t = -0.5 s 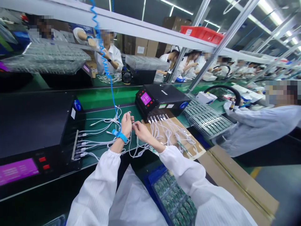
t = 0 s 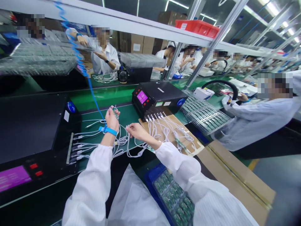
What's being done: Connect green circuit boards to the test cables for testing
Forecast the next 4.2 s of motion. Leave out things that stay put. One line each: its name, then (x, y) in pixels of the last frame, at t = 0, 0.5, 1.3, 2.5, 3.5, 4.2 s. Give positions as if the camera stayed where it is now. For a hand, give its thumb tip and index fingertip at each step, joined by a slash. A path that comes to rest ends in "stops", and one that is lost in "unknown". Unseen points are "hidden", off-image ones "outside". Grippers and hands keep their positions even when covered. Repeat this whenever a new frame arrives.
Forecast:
green circuit board: (116, 113) (131, 122) (130, 124) (121, 123) (153, 147) (148, 145)
green circuit board: hidden (135, 129) (133, 125) (132, 124) (159, 149) (158, 147)
green circuit board: (145, 146) (145, 146) (145, 146) (145, 146) (166, 154) (161, 147)
left hand: (112, 108)/(117, 107) (136, 123)/(133, 121) (134, 125)/(135, 123) (133, 118)/(126, 119) (164, 146)/(164, 141) (161, 141)/(156, 135)
right hand: (125, 127)/(127, 130) (137, 125)/(137, 125) (136, 124)/(136, 126) (134, 140)/(136, 128) (163, 144)/(161, 146) (163, 153)/(164, 151)

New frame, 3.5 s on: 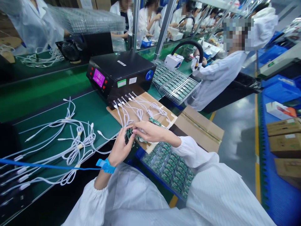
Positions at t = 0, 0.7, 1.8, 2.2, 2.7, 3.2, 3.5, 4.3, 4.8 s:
green circuit board: (128, 135) (124, 133) (116, 154) hidden hidden hidden hidden hidden hidden
green circuit board: (131, 137) (132, 134) (125, 157) (128, 143) hidden hidden hidden hidden hidden
green circuit board: (140, 139) (136, 132) hidden hidden hidden hidden hidden hidden hidden
green circuit board: hidden (143, 135) (143, 135) (135, 137) (140, 133) (139, 131) (136, 128) (152, 113) (147, 112)
green circuit board: (155, 122) (155, 122) (155, 122) (155, 122) (155, 122) (155, 122) (155, 122) (154, 111) (149, 112)
left hand: (135, 134)/(135, 127) (129, 129)/(125, 123) (118, 142)/(117, 143) (136, 135)/(130, 135) (140, 129)/(137, 128) (134, 125)/(131, 123) (130, 118)/(131, 119) (157, 114)/(154, 110) (153, 110)/(148, 108)
right hand: (132, 131)/(132, 134) (137, 140)/(138, 137) (146, 154)/(136, 143) (135, 134)/(136, 134) (144, 140)/(148, 135) (149, 140)/(144, 139) (156, 151)/(146, 134) (156, 111)/(155, 112) (163, 105)/(161, 110)

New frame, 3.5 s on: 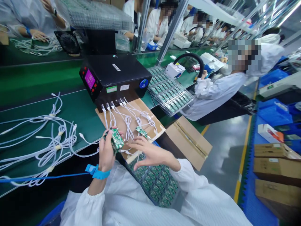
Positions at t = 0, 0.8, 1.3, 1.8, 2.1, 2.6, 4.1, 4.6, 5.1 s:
green circuit board: (117, 139) (139, 122) (135, 120) (129, 115) hidden hidden hidden hidden hidden
green circuit board: (142, 132) (143, 120) (137, 121) (135, 119) (146, 148) (143, 186) (147, 172) (146, 170) (145, 173)
left hand: (111, 128)/(115, 127) (144, 124)/(142, 119) (140, 120)/(136, 117) (132, 113)/(130, 110) (157, 145)/(151, 135) (156, 189)/(143, 165) (137, 175)/(131, 170) stops
right hand: (133, 164)/(127, 144) (144, 121)/(142, 122) (151, 117)/(149, 121) (143, 136)/(139, 127) (160, 140)/(154, 130) (144, 176)/(142, 172) (148, 168)/(148, 169) (150, 168)/(149, 171) (146, 169)/(146, 172)

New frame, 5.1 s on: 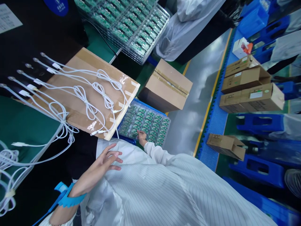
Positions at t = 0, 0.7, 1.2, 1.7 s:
left hand: (118, 150)/(117, 144) (116, 150)/(116, 145) (113, 152)/(113, 146) (111, 154)/(115, 146)
right hand: (138, 130)/(138, 132) (134, 136)/(138, 136) (136, 105)/(135, 107) (136, 107)/(134, 108)

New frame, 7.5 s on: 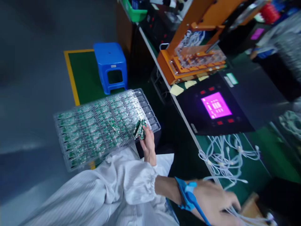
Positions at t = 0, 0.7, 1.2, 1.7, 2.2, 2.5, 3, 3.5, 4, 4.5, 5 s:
stack of green circuit boards: (140, 130) (193, 154) (187, 150) (228, 183) (249, 201) (257, 195) (276, 178) (283, 178) (300, 189) outside (297, 187)
white test cable: hidden hidden hidden hidden (246, 183) (246, 183) (251, 181) (276, 196) (279, 194) (286, 198) (284, 197)
right hand: (144, 125)/(144, 126) (197, 154)/(196, 150) (198, 155)/(194, 149) (239, 188)/(228, 174) (265, 214)/(258, 200) (272, 211)/(263, 197) (248, 179)/(253, 184) (282, 199)/(278, 196) (282, 199)/(282, 193) (287, 203)/(289, 197) (285, 202)/(287, 196)

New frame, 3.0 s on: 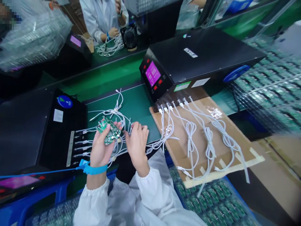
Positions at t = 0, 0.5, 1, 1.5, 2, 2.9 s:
white test cable: (129, 127) (128, 129) (121, 133) (120, 133) (121, 133) (125, 131)
left hand: (110, 123)/(109, 120) (107, 118)/(110, 117) (108, 121)/(112, 118) (108, 122)/(111, 119) (111, 123)/(105, 112) (114, 131)/(112, 118)
right hand: (128, 130)/(130, 128) (126, 130)/(128, 127) (121, 137)/(119, 132) (122, 137)/(118, 133) (122, 137)/(118, 132) (127, 128)/(125, 119)

